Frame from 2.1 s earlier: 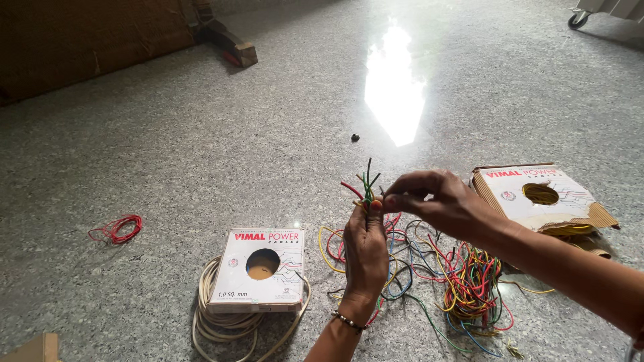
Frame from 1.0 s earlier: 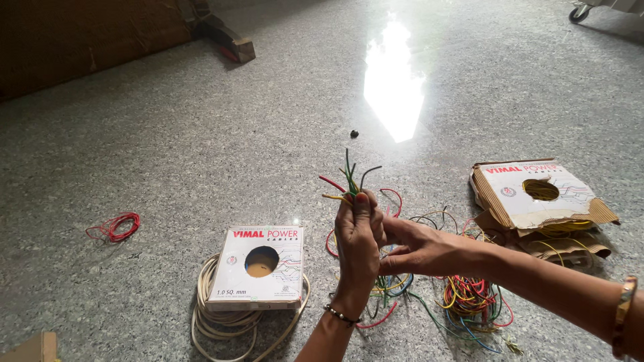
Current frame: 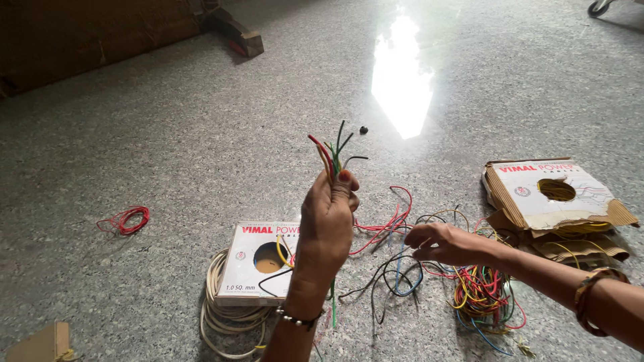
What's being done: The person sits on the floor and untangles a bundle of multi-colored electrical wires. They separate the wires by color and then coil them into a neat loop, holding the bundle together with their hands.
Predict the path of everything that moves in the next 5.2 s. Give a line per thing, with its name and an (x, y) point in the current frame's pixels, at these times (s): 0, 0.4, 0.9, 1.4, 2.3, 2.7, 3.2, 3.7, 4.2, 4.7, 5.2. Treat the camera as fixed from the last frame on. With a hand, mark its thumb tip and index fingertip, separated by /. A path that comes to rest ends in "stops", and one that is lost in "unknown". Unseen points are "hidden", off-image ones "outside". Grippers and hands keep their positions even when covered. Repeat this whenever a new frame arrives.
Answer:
bunch of multi-colored wires: (336, 176) (333, 179) (341, 186) (344, 195) (377, 202) (352, 190) (324, 182) (309, 185) (275, 183) (389, 211) (391, 210)
blue wire: (399, 277) (399, 277) (399, 277) hidden hidden hidden (389, 225) (388, 212) (400, 217) (369, 182) (376, 177)
left hand: (343, 169)/(358, 184) (339, 174)/(351, 191) (346, 182)/(355, 197) (349, 192)/(358, 206) (382, 203)/(397, 216) (357, 184)/(375, 200) (332, 181)/(350, 190) (314, 180)/(336, 187) (280, 176)/(302, 180) (396, 210)/(399, 220) (399, 210)/(408, 225)
right hand: (413, 256)/(406, 241) (429, 248)/(414, 238) (407, 240)/(398, 236) (386, 200)/(379, 189) (392, 193)/(390, 187) (392, 254)/(385, 243) (407, 231)/(407, 234) (416, 208)/(416, 212) (462, 239)/(477, 235) (414, 212)/(418, 222) (421, 205)/(421, 214)

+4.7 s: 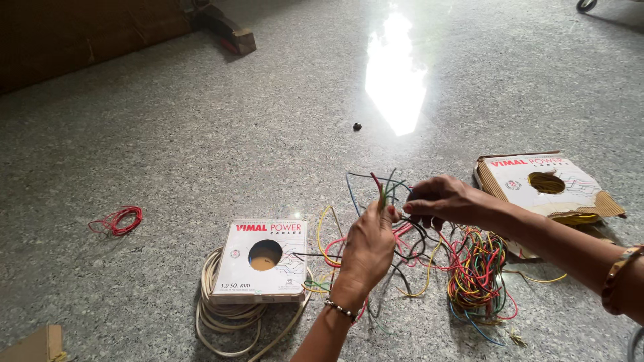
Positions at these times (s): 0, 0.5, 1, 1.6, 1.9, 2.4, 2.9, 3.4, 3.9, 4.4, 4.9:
bunch of multi-colored wires: (382, 205) (385, 204) (401, 206) (368, 203) (353, 205) (368, 203) (336, 187) (343, 189) (366, 196) (363, 197) (361, 197)
blue wire: (362, 178) (370, 173) (369, 183) (375, 199) (379, 207) (386, 222) (394, 237) (373, 234) hidden hidden hidden
thin red wire: hidden hidden hidden hidden hidden hidden hidden (398, 231) (398, 231) (398, 231) (396, 217)
left hand: (389, 204)/(392, 214) (392, 204)/(401, 218) (408, 208)/(420, 212) (365, 193)/(377, 200) (342, 186)/(352, 192) (369, 188)/(380, 202) (331, 173)/(346, 183) (351, 182)/(365, 193) (375, 193)/(385, 203) (371, 193)/(380, 204) (368, 193)/(378, 205)
right hand: (407, 207)/(411, 216) (414, 199)/(414, 208) (420, 178)/(411, 183) (404, 234)/(387, 227) (419, 248)/(429, 250) (415, 207)/(393, 186) (398, 250)/(405, 249) (444, 229)/(430, 225) (438, 224)/(432, 223) (421, 219)/(414, 221) (412, 221)/(412, 220)

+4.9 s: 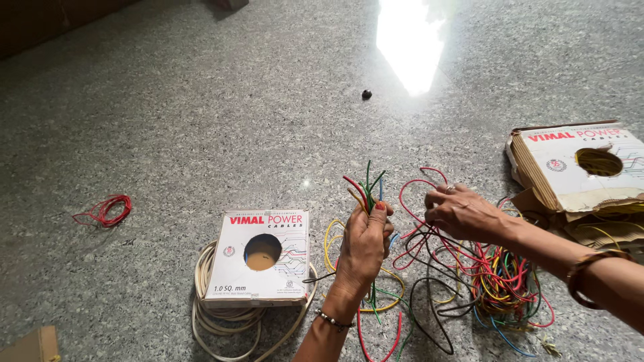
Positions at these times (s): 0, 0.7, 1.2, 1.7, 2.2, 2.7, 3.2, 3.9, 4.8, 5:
bunch of multi-colored wires: (369, 206) (394, 221) (380, 218) (356, 215) (347, 221) (431, 233) (443, 255) (407, 238) (395, 238) (396, 236)
thin red wire: (411, 213) (424, 234) (421, 187) (464, 188) (477, 178) (474, 194) (490, 209) (489, 208) (422, 149) (434, 154)
left hand: (379, 202)/(391, 216) (411, 219)/(428, 229) (392, 210)/(403, 218) (365, 206)/(382, 212) (357, 209)/(368, 220) (453, 231)/(468, 228) (472, 254)/(465, 253) (429, 232)/(437, 242) (414, 232)/(408, 248) (419, 227)/(406, 248)
right hand: (431, 225)/(431, 223) (425, 224)/(422, 220) (427, 221)/(417, 215) (500, 138)/(485, 146) (467, 161)/(461, 157) (459, 169)/(453, 170) (468, 157)/(455, 157) (470, 155)/(457, 156) (466, 191)/(441, 163) (448, 249)/(417, 250)

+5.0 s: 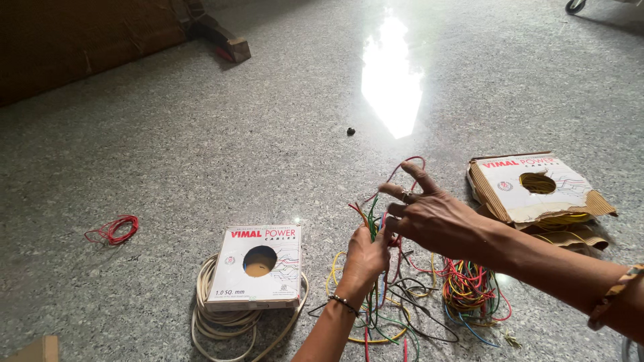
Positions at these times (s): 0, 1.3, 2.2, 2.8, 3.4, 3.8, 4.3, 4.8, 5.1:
bunch of multi-colored wires: (372, 231) (361, 214) (333, 204) (337, 206) (336, 206) (333, 202) (314, 194) (316, 192) (322, 197)
thin red wire: (401, 167) (386, 207) hidden hidden hidden hidden hidden hidden hidden
thick red wire: hidden hidden (388, 243) (388, 243) (382, 178) (364, 215) (375, 233) (352, 256) (341, 266)
left hand: (390, 222)/(381, 242) (370, 202)/(387, 209) (338, 195)/(347, 206) (344, 198)/(352, 211) (346, 196)/(356, 202) (339, 189)/(354, 190) (320, 182)/(332, 191) (322, 185)/(336, 197) (329, 188)/(339, 201)
right hand: (406, 227)/(384, 230) (384, 219)/(372, 212) (417, 221)/(416, 220) (424, 244)/(409, 244) (385, 185)/(381, 187) (368, 225)/(374, 226) (410, 243)/(416, 241) (456, 249)/(431, 250) (424, 249)/(399, 251)

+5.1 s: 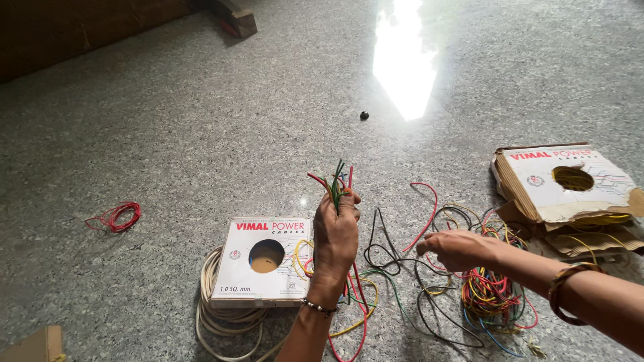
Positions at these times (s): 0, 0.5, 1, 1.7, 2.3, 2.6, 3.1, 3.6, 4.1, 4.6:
bunch of multi-colored wires: (337, 198) (336, 200) (339, 203) (351, 204) (373, 212) (343, 207) (334, 204) (321, 201) (300, 196) (276, 195)
black wire: (382, 246) (382, 246) (382, 246) (403, 222) (405, 253) (397, 273) (391, 217) (388, 252) (388, 255) (344, 235)
left hand: (346, 189)/(357, 202) (345, 192)/(354, 205) (345, 194)/(356, 208) (358, 197)/(369, 208) (385, 206)/(400, 212) (350, 197)/(367, 202) (340, 192)/(357, 202) (327, 190)/(343, 200) (306, 183)/(322, 190) (281, 181)/(297, 186)
right hand: (446, 251)/(418, 252) (422, 254)/(392, 247) (401, 256)/(400, 254) (391, 199)/(387, 199) (394, 191)/(390, 180) (392, 244)/(381, 231) (415, 257)/(421, 255) (440, 261)/(410, 239) (478, 251)/(463, 239) (462, 238)/(445, 207)

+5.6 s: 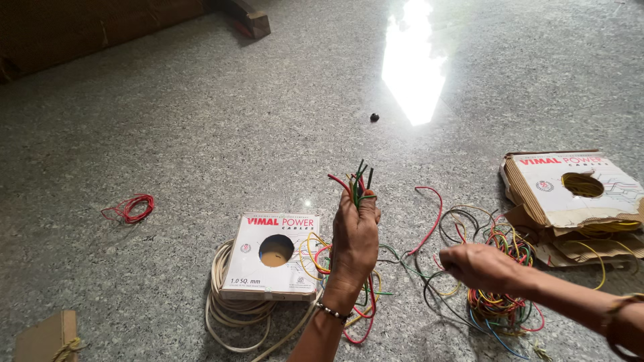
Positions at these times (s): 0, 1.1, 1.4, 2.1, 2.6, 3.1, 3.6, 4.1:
bunch of multi-colored wires: (358, 199) (367, 203) (370, 203) (364, 199) (387, 221) (407, 226) (426, 214) (502, 211)
long black wire: (428, 282) (416, 253) (418, 258) hidden hidden hidden hidden hidden
left hand: (365, 190)/(371, 206) (374, 195)/(389, 204) (378, 196)/(391, 205) (376, 194)/(390, 199) (412, 233)/(361, 196) (426, 251)/(373, 192) (445, 227)/(426, 223) (489, 222)/(470, 222)
right hand: (449, 267)/(456, 266) (439, 254)/(437, 251) (438, 220)/(436, 218) (435, 270)/(422, 261) (445, 239)/(385, 220) (438, 230)/(406, 217) (451, 205)/(452, 206) (515, 242)/(496, 221)

